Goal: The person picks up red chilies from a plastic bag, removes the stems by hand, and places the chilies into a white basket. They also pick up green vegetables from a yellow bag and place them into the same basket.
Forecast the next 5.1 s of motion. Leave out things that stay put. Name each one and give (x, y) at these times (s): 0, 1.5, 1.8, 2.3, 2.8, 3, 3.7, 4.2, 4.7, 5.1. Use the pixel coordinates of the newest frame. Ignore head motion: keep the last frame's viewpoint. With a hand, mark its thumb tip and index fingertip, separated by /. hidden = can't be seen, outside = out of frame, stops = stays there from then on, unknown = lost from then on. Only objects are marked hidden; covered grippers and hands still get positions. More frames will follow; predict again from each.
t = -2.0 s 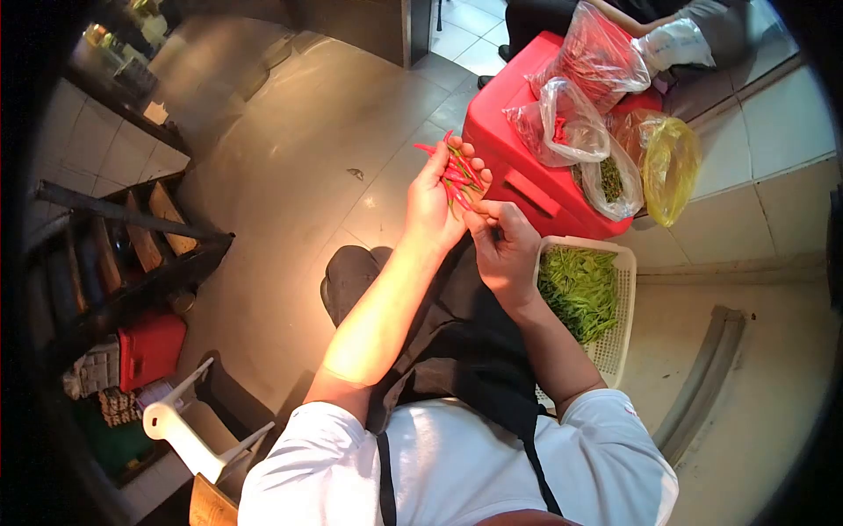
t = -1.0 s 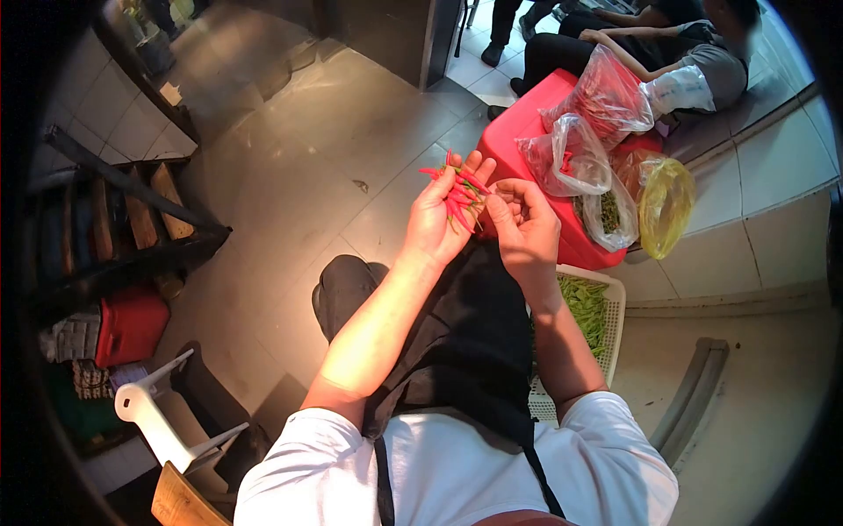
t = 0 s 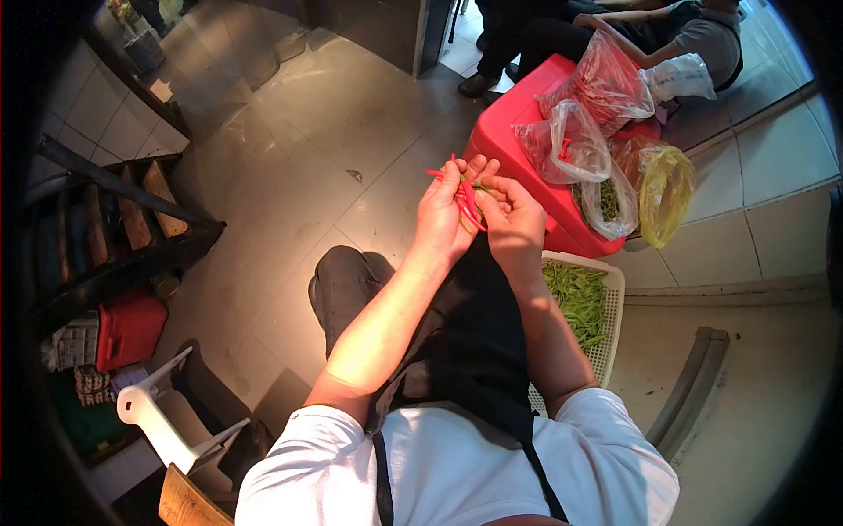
bunch of red chilies: (465, 196) (486, 212) (491, 213) (503, 212) (523, 223) (525, 220) (535, 223) (518, 205) stops
left hand: (443, 163)/(462, 165) (481, 185)/(492, 184) (486, 185)/(497, 184) (496, 184)/(505, 184) (519, 196)/(525, 196) (525, 192)/(531, 193) (532, 191)/(542, 189) (507, 170)/(522, 166) (498, 173)/(517, 168) (498, 171)/(517, 164)
right hand: (480, 191)/(482, 181) (518, 202)/(526, 192) (515, 204)/(524, 187) (522, 207)/(533, 195) (545, 215)/(548, 208) (606, 203)/(615, 195) (549, 206)/(555, 194) (571, 177)/(572, 171) (535, 204)/(535, 202) (536, 202)/(538, 201)

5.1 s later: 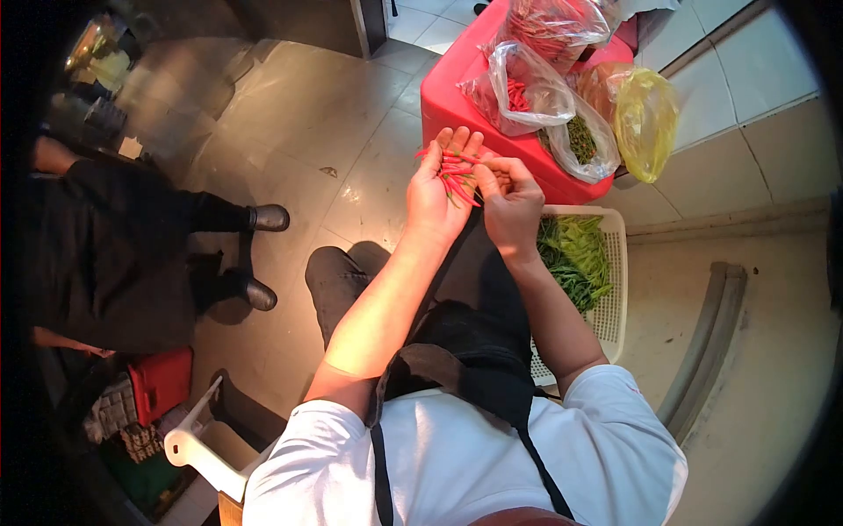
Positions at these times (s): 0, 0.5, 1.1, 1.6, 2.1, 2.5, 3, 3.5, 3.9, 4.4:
bunch of red chilies: (454, 174) (482, 209) (454, 179) (454, 177) (460, 186) (460, 185) (466, 184) (454, 184) (469, 183) (469, 183)
left hand: (430, 143)/(449, 130) (488, 173)/(515, 177) (431, 146)/(456, 140) (439, 150)/(454, 141) (448, 155)/(467, 148) (452, 153)/(470, 150) (466, 156)/(475, 161) (444, 152)/(459, 155) (458, 148)/(476, 149) (456, 148)/(472, 150)
right hand: (477, 167)/(481, 165) (506, 166)/(505, 160) (476, 190)/(478, 189) (480, 174)/(487, 161) (478, 168)/(479, 152) (481, 171)/(483, 163) (495, 172)/(497, 169) (578, 135)/(579, 128) (496, 174)/(497, 167) (495, 172)/(493, 172)

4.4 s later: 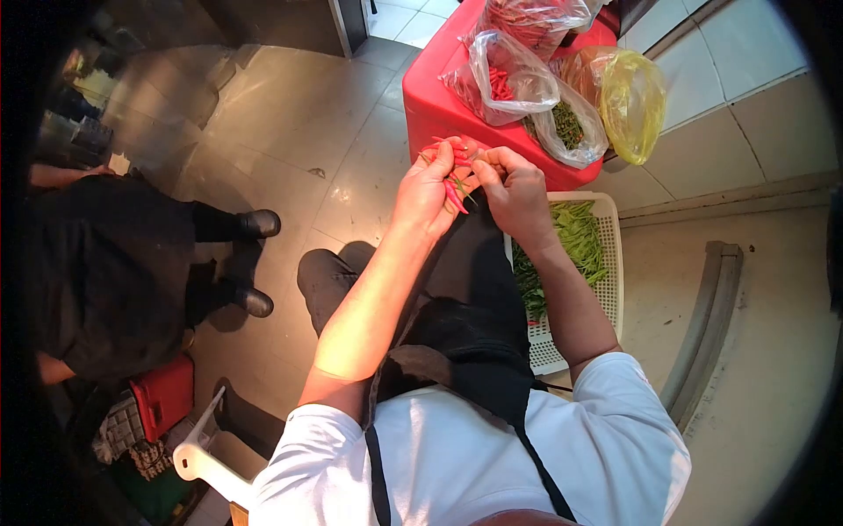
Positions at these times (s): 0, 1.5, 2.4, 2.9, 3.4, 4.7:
bunch of red chilies: (454, 175) (455, 174) (458, 188) (451, 183) (463, 176) (475, 167)
left hand: (439, 141)/(456, 141) (446, 154)/(457, 152) (462, 158)/(467, 156) (450, 155)/(461, 156) (451, 144)/(464, 141) (467, 140)/(478, 138)
right hand: (480, 162)/(478, 163) (488, 156)/(495, 157) (476, 171)/(483, 168) (560, 125)/(566, 126) (483, 160)/(485, 156) (483, 165)/(488, 133)

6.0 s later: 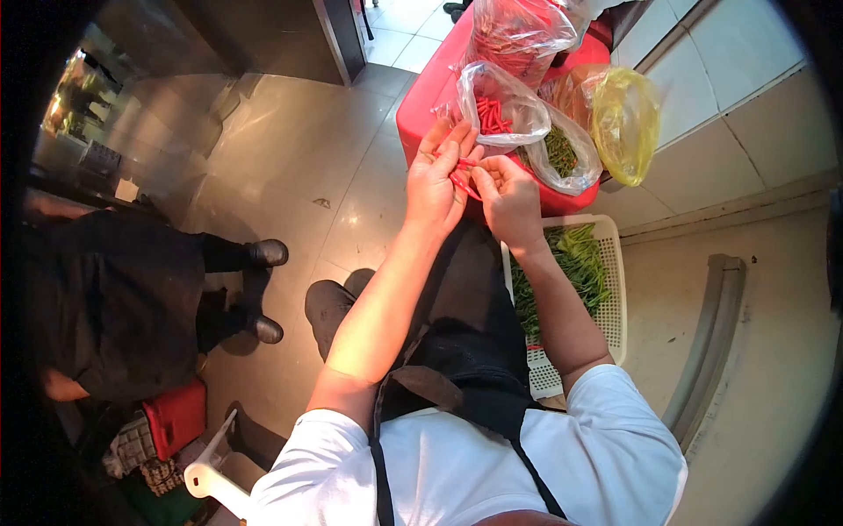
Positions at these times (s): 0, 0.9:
left hand: (449, 139)/(448, 120) (432, 151)/(452, 140)
right hand: (476, 169)/(475, 167) (568, 139)/(571, 133)

